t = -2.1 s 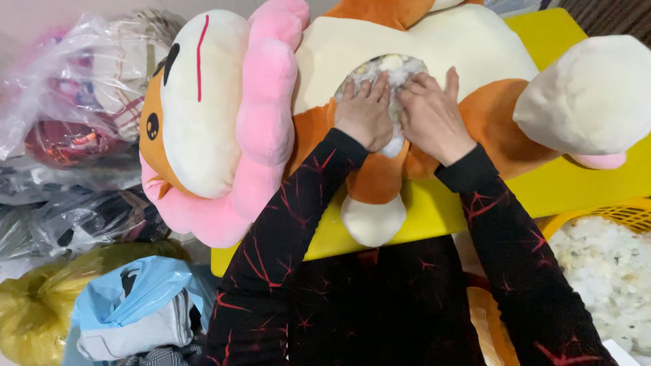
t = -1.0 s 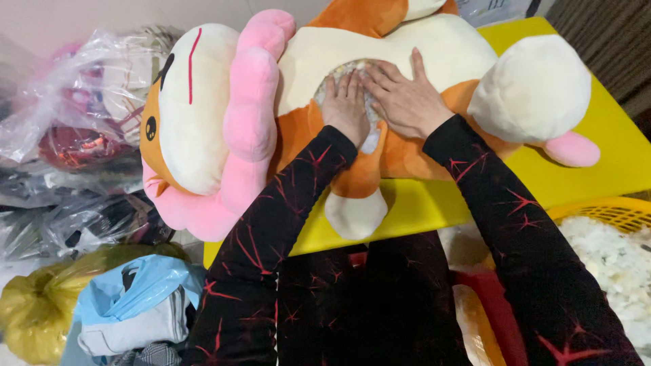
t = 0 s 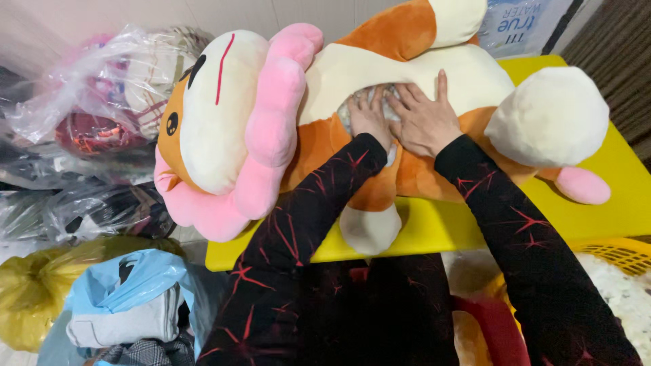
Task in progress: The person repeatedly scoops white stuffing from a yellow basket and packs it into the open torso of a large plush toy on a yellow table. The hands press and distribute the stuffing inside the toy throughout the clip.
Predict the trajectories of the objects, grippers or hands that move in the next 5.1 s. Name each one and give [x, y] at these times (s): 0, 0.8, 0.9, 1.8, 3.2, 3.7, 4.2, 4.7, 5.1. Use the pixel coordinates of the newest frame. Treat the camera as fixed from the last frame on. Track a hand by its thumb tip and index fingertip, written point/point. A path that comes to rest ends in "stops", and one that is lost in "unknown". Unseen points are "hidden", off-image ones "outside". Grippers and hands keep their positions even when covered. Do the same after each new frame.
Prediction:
handful of white stuffing: hidden hidden hidden hidden [632, 360] outside [405, 133] [371, 116] hidden
left hand: [390, 123]/[383, 88] [401, 145]/[399, 119] [410, 184]/[414, 153] [565, 345]/[570, 321] [608, 346]/[618, 342] outside [385, 142]/[407, 114] [331, 153]/[361, 105] [338, 163]/[356, 135]
right hand: [391, 123]/[394, 91] [439, 179]/[435, 146] [477, 240]/[479, 202] [563, 344]/[594, 308] outside outside/[641, 347] [408, 159]/[433, 98] [374, 191]/[367, 128] [396, 168]/[393, 153]

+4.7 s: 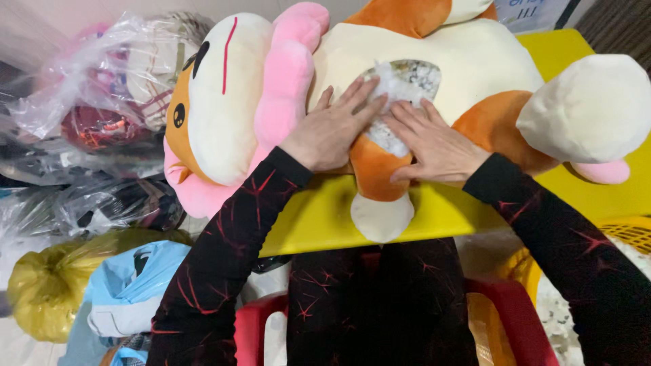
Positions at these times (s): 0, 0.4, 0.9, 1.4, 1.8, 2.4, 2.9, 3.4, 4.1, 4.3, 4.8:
large orange and cream plush lion with pink mane: [371, 100] [367, 111] [370, 109] [368, 110] [364, 111] [370, 105] [361, 116] [348, 106] stops
left hand: [351, 145]/[383, 96] [353, 154]/[371, 127] [349, 151]/[360, 132] [344, 129]/[348, 121] [355, 130]/[359, 123] [366, 113]/[372, 100] [380, 120]/[394, 102] [630, 306]/outside outside outside [623, 361]/[650, 343]
right hand: [393, 182]/[386, 119] [411, 159]/[408, 144] [416, 147]/[399, 116] [404, 163]/[425, 150] [409, 151]/[412, 139] [420, 125]/[440, 125] [430, 125]/[428, 110] outside outside outside outside

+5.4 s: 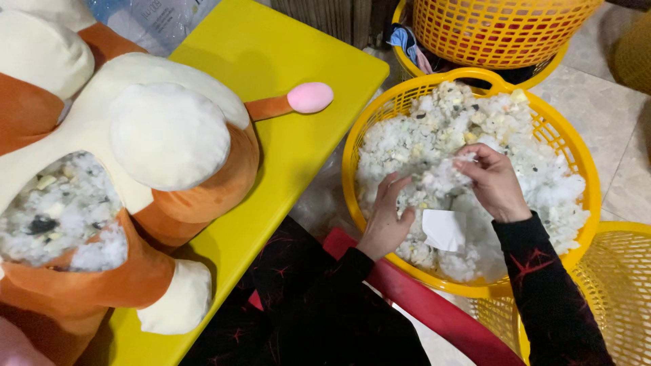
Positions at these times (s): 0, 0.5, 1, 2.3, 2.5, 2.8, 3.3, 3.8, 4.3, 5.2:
large orange and cream plush lion with pink mane: [81, 198] [81, 198] [81, 198] [128, 175] [112, 188] [78, 205] stops
handful of white stuffing: [446, 177] [425, 192] [272, 239] hidden hidden hidden hidden hidden hidden hidden
handful of white stuffing: hidden hidden hidden hidden hidden hidden hidden [434, 155] [415, 184] [358, 200]
left hand: [415, 209]/[408, 177] [416, 178]/[429, 170] [269, 245]/[272, 219] [107, 226]/[113, 234] [87, 222]/[92, 223] [172, 238]/[164, 225] [394, 225]/[398, 204] [398, 225]/[397, 205] [418, 204]/[388, 159] [346, 190]/[354, 172]
right hand: [458, 164]/[457, 156] [428, 194]/[426, 181] [299, 244]/[270, 234] [160, 217]/[161, 179] [154, 230]/[116, 194] [331, 211]/[310, 183] [467, 124]/[485, 87] [436, 159]/[434, 153] [432, 185]/[423, 171] [366, 224]/[356, 182]

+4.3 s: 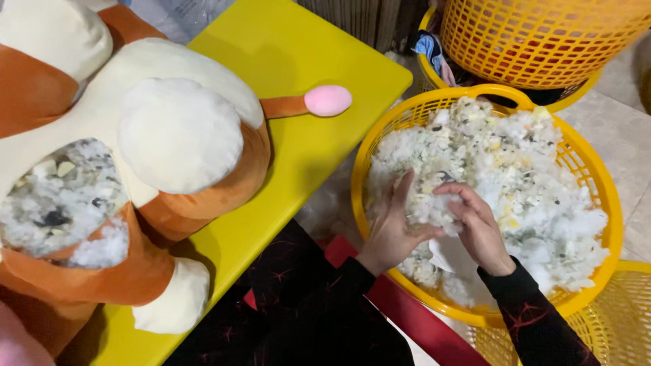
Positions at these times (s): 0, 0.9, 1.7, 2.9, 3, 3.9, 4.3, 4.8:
large orange and cream plush lion with pink mane: [81, 193] [81, 193] [115, 168] [114, 164] [109, 168] [86, 190] [63, 195] [15, 226]
handful of white stuffing: [432, 206] [373, 221] [60, 188] hidden hidden hidden hidden hidden
left hand: [435, 229]/[406, 178] [361, 210]/[370, 190] [37, 207]/[34, 199] [77, 177]/[66, 149] [67, 188]/[60, 172] [84, 200]/[52, 164] [77, 203]/[41, 163] [129, 180]/[117, 141]
right hand: [449, 208]/[441, 192] [379, 247]/[373, 203] [74, 170]/[47, 171] [122, 188]/[148, 165] [128, 185]/[166, 164] [99, 189]/[89, 155] [99, 161]/[90, 142] [193, 234]/[157, 216]

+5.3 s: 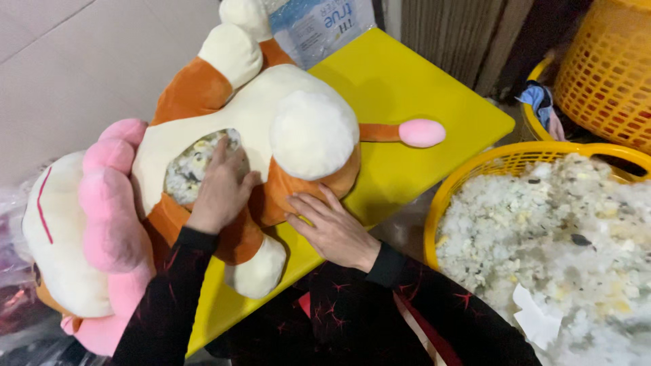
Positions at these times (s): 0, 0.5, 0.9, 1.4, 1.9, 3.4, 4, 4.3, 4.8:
large orange and cream plush lion with pink mane: [193, 183] [197, 184] [222, 168] [192, 173] [215, 167] [205, 170] [228, 169] [210, 174] [210, 174]
left hand: [257, 175]/[244, 154] [211, 199]/[214, 170] [221, 174]/[224, 162] [195, 179]/[201, 168] [209, 172]/[208, 148] [192, 182]/[205, 169] [228, 170]/[223, 162] [230, 199]/[221, 170] [488, 316]/[502, 295]
right hand: [307, 231]/[292, 212] [232, 187]/[225, 169] [263, 147]/[280, 142] [226, 162]/[215, 148] [241, 152]/[251, 129] [253, 182]/[237, 179] [252, 171]/[268, 162] [300, 240]/[279, 217] [632, 283]/[642, 272]

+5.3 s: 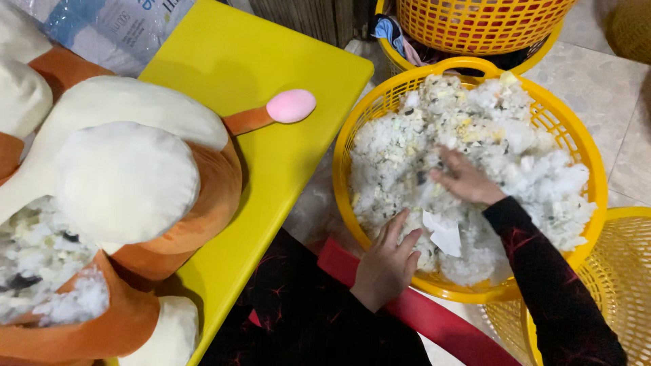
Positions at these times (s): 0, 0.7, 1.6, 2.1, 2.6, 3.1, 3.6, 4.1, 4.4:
handful of white stuffing: hidden hidden hidden hidden [431, 173] [436, 178] [394, 197] outside outside
left hand: [419, 255]/[419, 231] [420, 252]/[419, 226] [416, 229]/[409, 209] [400, 197]/[396, 168] [393, 210]/[388, 176] [400, 181]/[385, 158] [398, 220]/[387, 201] outside outside
right hand: [430, 174]/[439, 141] [430, 152]/[426, 135] [459, 134]/[466, 123] [418, 213]/[404, 189] [428, 193]/[441, 151] [440, 173]/[444, 159] [390, 212]/[395, 196] outside [31, 250]/outside

